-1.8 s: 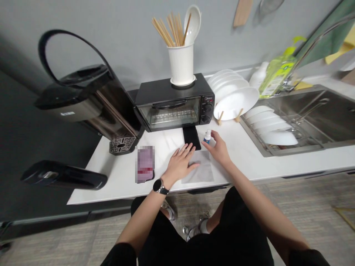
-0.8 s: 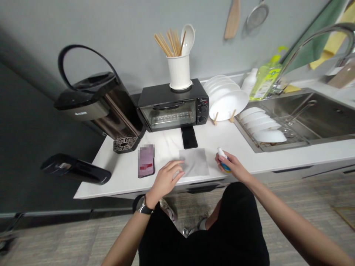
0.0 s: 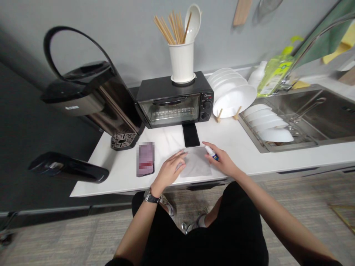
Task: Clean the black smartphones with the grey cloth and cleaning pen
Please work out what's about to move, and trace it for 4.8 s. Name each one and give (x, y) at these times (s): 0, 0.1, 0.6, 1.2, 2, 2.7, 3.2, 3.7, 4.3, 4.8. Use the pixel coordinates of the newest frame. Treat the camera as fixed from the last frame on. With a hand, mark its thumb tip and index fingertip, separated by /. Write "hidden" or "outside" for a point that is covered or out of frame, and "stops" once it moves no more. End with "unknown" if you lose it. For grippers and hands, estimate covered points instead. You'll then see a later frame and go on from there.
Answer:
small white and blue spray bottle: (212, 153) (209, 153) (201, 153) hidden hidden hidden (219, 129) stops
left hand: (186, 165)/(185, 168) (184, 163)/(184, 166) (181, 160)/(181, 163) (180, 159)/(182, 161) (180, 159)/(181, 161) (211, 182)/(200, 185) (191, 172)/(192, 163) (189, 188)/(191, 173) (203, 141)/(192, 130) (184, 148)/(180, 133)
right hand: (206, 156)/(203, 144) (205, 156)/(199, 146) (204, 155)/(195, 152) (208, 152)/(195, 149) (206, 154)/(195, 152) (207, 183)/(197, 179) (212, 135)/(224, 115) (204, 186)/(195, 175) (205, 153)/(200, 151) (209, 149)/(204, 148)

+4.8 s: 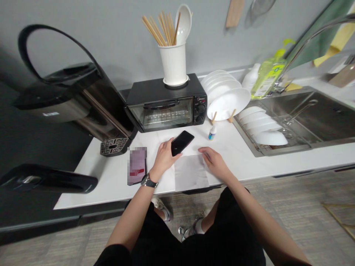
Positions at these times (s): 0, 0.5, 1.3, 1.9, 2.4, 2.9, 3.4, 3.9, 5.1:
grey cloth: (191, 171) (191, 171) (191, 171) (191, 171) (191, 171) (191, 171) (191, 171) (191, 171) (191, 161)
black smartphone: (182, 143) (192, 159) (196, 161) (197, 161) (192, 166) (188, 140) (190, 140) (186, 142) (186, 142)
translucent black phone case: hidden hidden hidden hidden (203, 174) (202, 164) (203, 163) (176, 169) (198, 162)
left hand: (179, 153)/(174, 137) (185, 170)/(187, 150) (194, 173)/(188, 150) (196, 175)/(187, 148) (196, 180)/(188, 159) (186, 151)/(185, 133) (191, 148)/(190, 134) (171, 180)/(166, 162) (188, 173)/(183, 151)
right hand: (204, 154)/(199, 152) (200, 146)/(193, 148) (212, 153)/(201, 148) (212, 155)/(205, 155) (209, 168)/(203, 160) (216, 153)/(213, 145) (216, 153)/(214, 145) (199, 160)/(201, 155) (184, 174)/(186, 162)

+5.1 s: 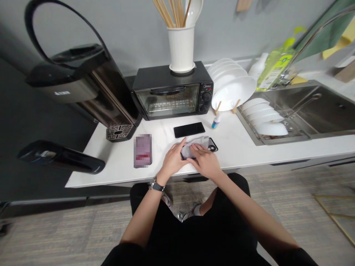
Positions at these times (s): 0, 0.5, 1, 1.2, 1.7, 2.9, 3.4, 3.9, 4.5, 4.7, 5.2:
grey cloth: (195, 146) (207, 148) (192, 148) (194, 153) (204, 144) (192, 150) (211, 147) (193, 150) (209, 144) (198, 144) (209, 150)
right hand: (188, 159)/(189, 148) (209, 160)/(207, 149) (177, 167)/(183, 155) (188, 170)/(188, 160) (193, 156)/(200, 144) (176, 167)/(180, 157) (208, 159)/(209, 148) (177, 169)/(181, 158) (205, 154)/(206, 145) (185, 156)/(192, 147) (207, 162)/(205, 155)

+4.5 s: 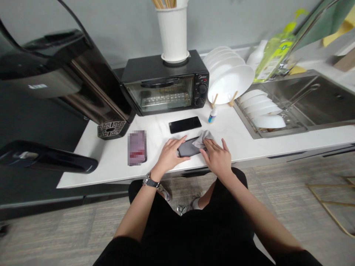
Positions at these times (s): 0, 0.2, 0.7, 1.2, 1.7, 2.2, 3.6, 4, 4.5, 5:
grey cloth: (204, 139) (193, 139) (203, 144) (196, 137) (197, 148) (203, 136) (185, 149) (208, 145) (183, 148) (202, 139)
right hand: (201, 149)/(203, 140) (180, 152)/(188, 143) (203, 157)/(202, 150) (182, 152)/(191, 140) (198, 162)/(197, 153) (191, 150)/(199, 139) (183, 166)/(181, 157) (207, 156)/(206, 147) (173, 165)/(176, 153) (202, 153)/(203, 141)

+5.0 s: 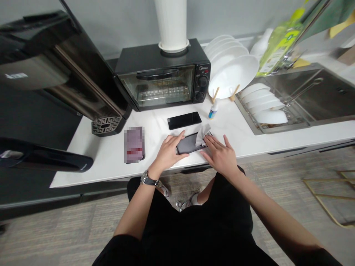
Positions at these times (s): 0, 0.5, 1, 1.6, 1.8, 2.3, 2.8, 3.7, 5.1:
grey cloth: (203, 135) (181, 147) (201, 133) (200, 138) (203, 135) (188, 145) (197, 136) (201, 138) (203, 140)
right hand: (202, 150)/(204, 138) (177, 163)/(178, 152) (195, 149)/(202, 135) (201, 155)/(201, 143) (198, 152)/(204, 136) (182, 164)/(183, 152) (183, 151)/(190, 138) (182, 151)/(190, 139) (203, 156)/(204, 139)

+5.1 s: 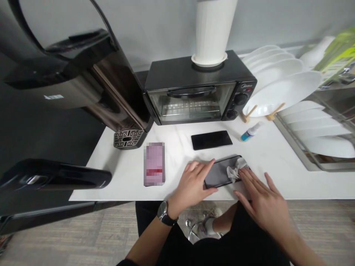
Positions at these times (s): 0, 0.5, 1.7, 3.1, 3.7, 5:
grey cloth: (237, 170) (213, 177) hidden (205, 181) (228, 172) (236, 180)
left hand: (219, 191)/(216, 159) (213, 190)/(210, 159) (211, 188)/(212, 160) (209, 186)/(213, 160) (218, 193)/(214, 159) (216, 192)/(214, 159)
right hand: (237, 190)/(239, 169) (218, 199)/(212, 181) (194, 201)/(200, 178) (195, 196)/(205, 170) (224, 186)/(230, 166) (239, 193)/(238, 176)

